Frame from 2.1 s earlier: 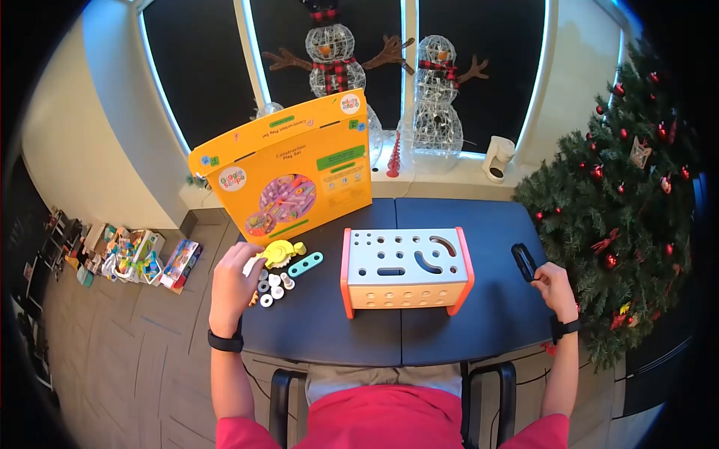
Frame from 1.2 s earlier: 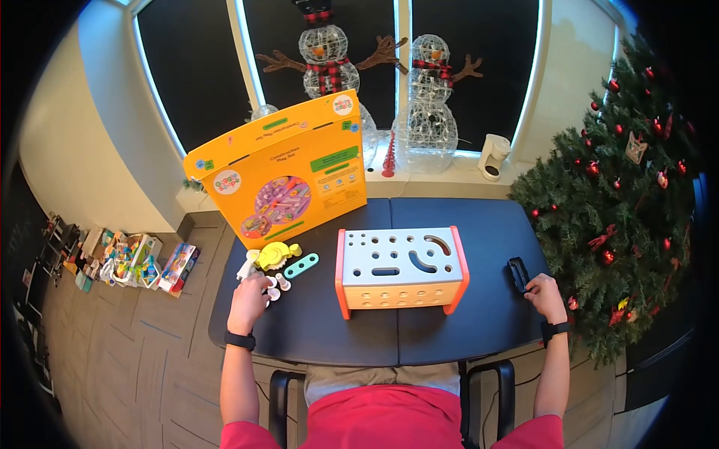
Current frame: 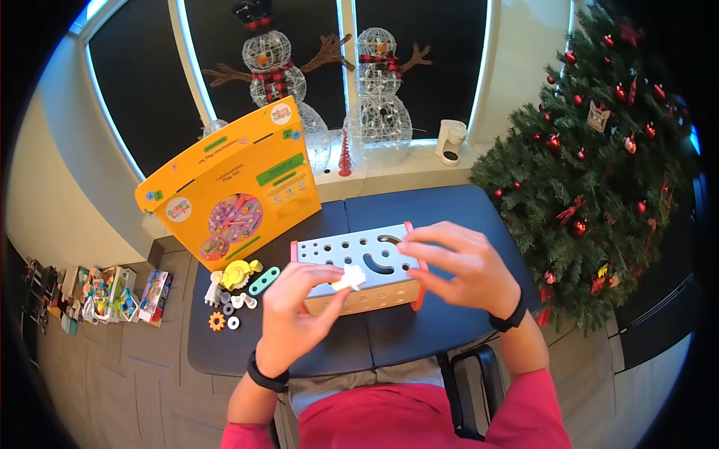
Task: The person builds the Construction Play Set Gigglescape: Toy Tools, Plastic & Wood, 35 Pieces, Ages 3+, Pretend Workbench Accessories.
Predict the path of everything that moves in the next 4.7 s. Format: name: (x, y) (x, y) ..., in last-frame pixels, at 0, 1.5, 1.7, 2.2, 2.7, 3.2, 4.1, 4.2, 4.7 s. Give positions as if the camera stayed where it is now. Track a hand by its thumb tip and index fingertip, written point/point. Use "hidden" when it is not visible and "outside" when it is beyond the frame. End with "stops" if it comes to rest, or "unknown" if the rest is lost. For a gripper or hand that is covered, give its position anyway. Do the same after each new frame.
white toy bolt: (351, 277) (409, 261) (408, 261) (406, 262) (406, 264) (405, 261) (405, 266) (407, 270) (407, 277)
left hand: (343, 288)/(336, 274) (310, 304)/(310, 282) (309, 304)/(311, 282) unknown
right hand: (413, 264)/(406, 245) (420, 259)/(405, 252) (420, 258)/(405, 254) (414, 261)/(405, 256) (396, 259)/(413, 253) (410, 253)/(410, 253) (403, 267)/(415, 260) (402, 268)/(421, 264) (418, 262)/(426, 263)

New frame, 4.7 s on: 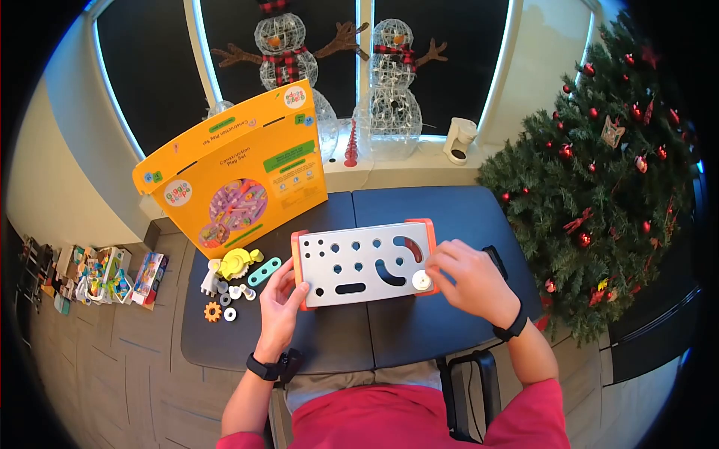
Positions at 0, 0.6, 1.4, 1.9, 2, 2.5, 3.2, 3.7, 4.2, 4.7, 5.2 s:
white toy bolt: (421, 281) (417, 289) (417, 288) (418, 292) (415, 293) (417, 293) (415, 295) (419, 291) (416, 293) (413, 292) (410, 287)
right hand: (432, 265)/(440, 266) (420, 283)/(432, 280) (424, 295)/(423, 287) (428, 281)/(443, 285) (431, 283)/(435, 283) (422, 294)/(425, 284) (429, 287)/(426, 283) (420, 291)/(432, 286) (423, 284)/(432, 282) (421, 292)/(416, 288) (418, 289)/(417, 284)

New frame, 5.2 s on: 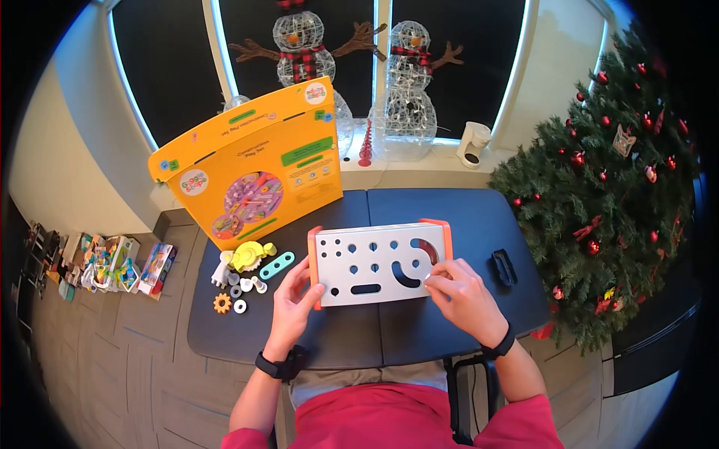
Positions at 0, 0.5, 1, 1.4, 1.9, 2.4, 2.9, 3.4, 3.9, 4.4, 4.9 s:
wooden toy workbench with orange ends: (379, 263) (380, 262) (379, 262) (380, 261) (380, 263) (380, 261) (381, 260) (381, 253) (388, 246) (388, 254) (388, 265)
left hand: (322, 283)/(310, 253) (323, 284)/(310, 252) (322, 288)/(308, 250) (328, 296)/(312, 244) (329, 289)/(312, 242) (328, 293)/(314, 254) (334, 306)/(328, 287) (332, 299)/(329, 290) (333, 294)/(334, 277) (324, 268)/(331, 267) (324, 274)/(333, 277)
right hand: (432, 287)/(431, 282) (440, 282)/(445, 254) (444, 289)/(448, 235) (445, 276)/(446, 234) (446, 270)/(445, 234) (442, 284)/(442, 247) (433, 301)/(428, 272) (442, 288)/(438, 271) (454, 263)/(455, 264) (453, 252)/(461, 259) (455, 257)/(462, 264)

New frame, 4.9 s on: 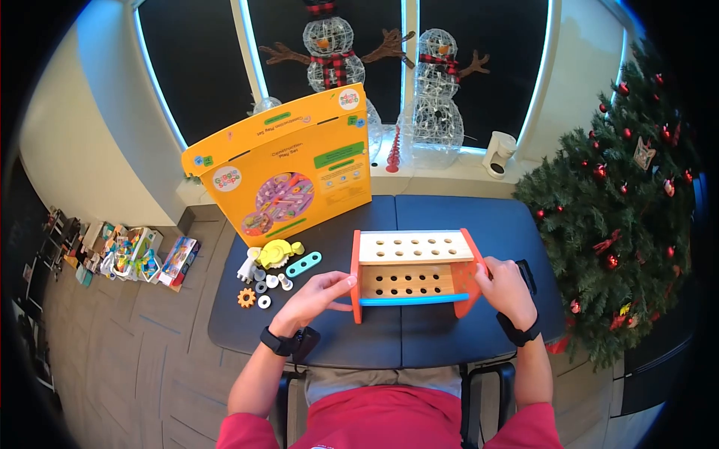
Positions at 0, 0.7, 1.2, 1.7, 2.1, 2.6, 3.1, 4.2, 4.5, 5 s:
white toy bolt: (272, 282) (272, 282) (268, 281) (319, 265) (345, 273) (347, 272) hidden hidden hidden hidden
white toy nut: (264, 302) (264, 302) (264, 302) (264, 302) (264, 302) (264, 302) (264, 302) (265, 301) (268, 300) (322, 297)
left hand: (351, 274)/(359, 278) (267, 285)/(265, 274) (268, 280)/(263, 275) (324, 268)/(323, 259) (344, 273)/(345, 267) (352, 273)/(352, 261) (343, 273)/(346, 256) (269, 306)/(261, 295) (271, 305)/(262, 295) (323, 304)/(318, 287)
right hand: (478, 264)/(485, 271) (466, 280)/(467, 277) (429, 294)/(431, 292) (405, 292)/(405, 285) (395, 306)/(398, 297) (394, 307)/(398, 297) (395, 307)/(397, 297) (398, 306)/(399, 297) (397, 306)/(399, 296) (379, 311)/(374, 296)

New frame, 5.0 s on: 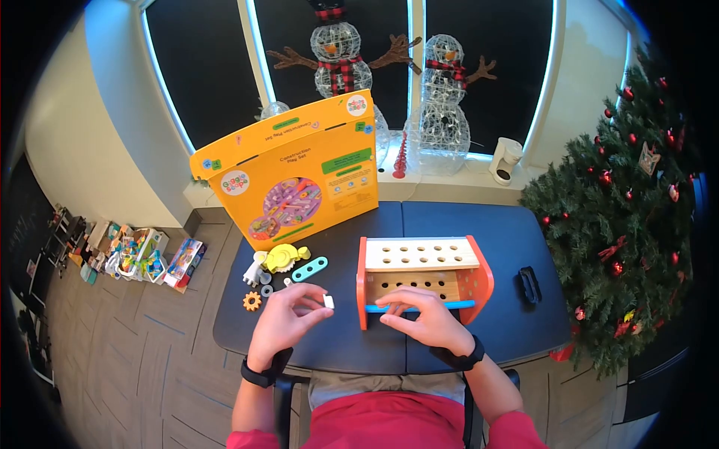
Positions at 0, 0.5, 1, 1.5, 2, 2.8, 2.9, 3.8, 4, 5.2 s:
white toy nut: (328, 302) (381, 303) (392, 342) (383, 315) (389, 283) (371, 274) (370, 274) hidden hidden hidden
left hand: (329, 309)/(325, 292) (377, 308)/(377, 292) (345, 276)/(341, 268) (361, 295)/(351, 265) (373, 304)/(362, 267) stops
right hand: (385, 317)/(380, 301) (388, 312)/(379, 295) (396, 334)/(383, 338) (390, 307)/(378, 309) (396, 283)/(384, 278) (384, 267)/(382, 257) (383, 268)/(382, 255) (374, 272)/(373, 269) (375, 269)/(374, 271) (382, 263)/(379, 272)

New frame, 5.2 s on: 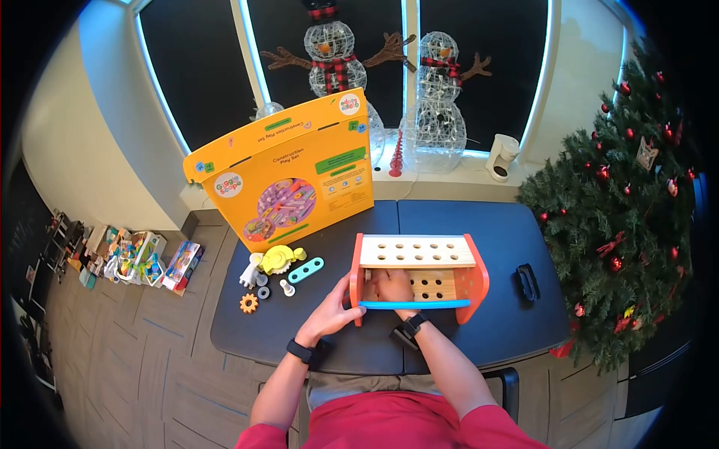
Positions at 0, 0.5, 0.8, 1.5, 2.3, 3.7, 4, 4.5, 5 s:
left hand: (365, 308)/(360, 271) (363, 309)/(357, 270) (364, 309)/(359, 268) (364, 307)/(359, 272) (362, 309)/(358, 268) (366, 307)/(362, 275) (366, 307)/(360, 271) (364, 304)/(354, 269) (257, 270)/(257, 263)
right hand: (378, 263)/(375, 272) (369, 273)/(369, 269) (371, 266)/(369, 272) (369, 276)/(369, 268) (368, 273)/(370, 267) (376, 287)/(376, 279) (377, 310)/(373, 304) (392, 338)/(382, 333) (470, 311)/(465, 311)

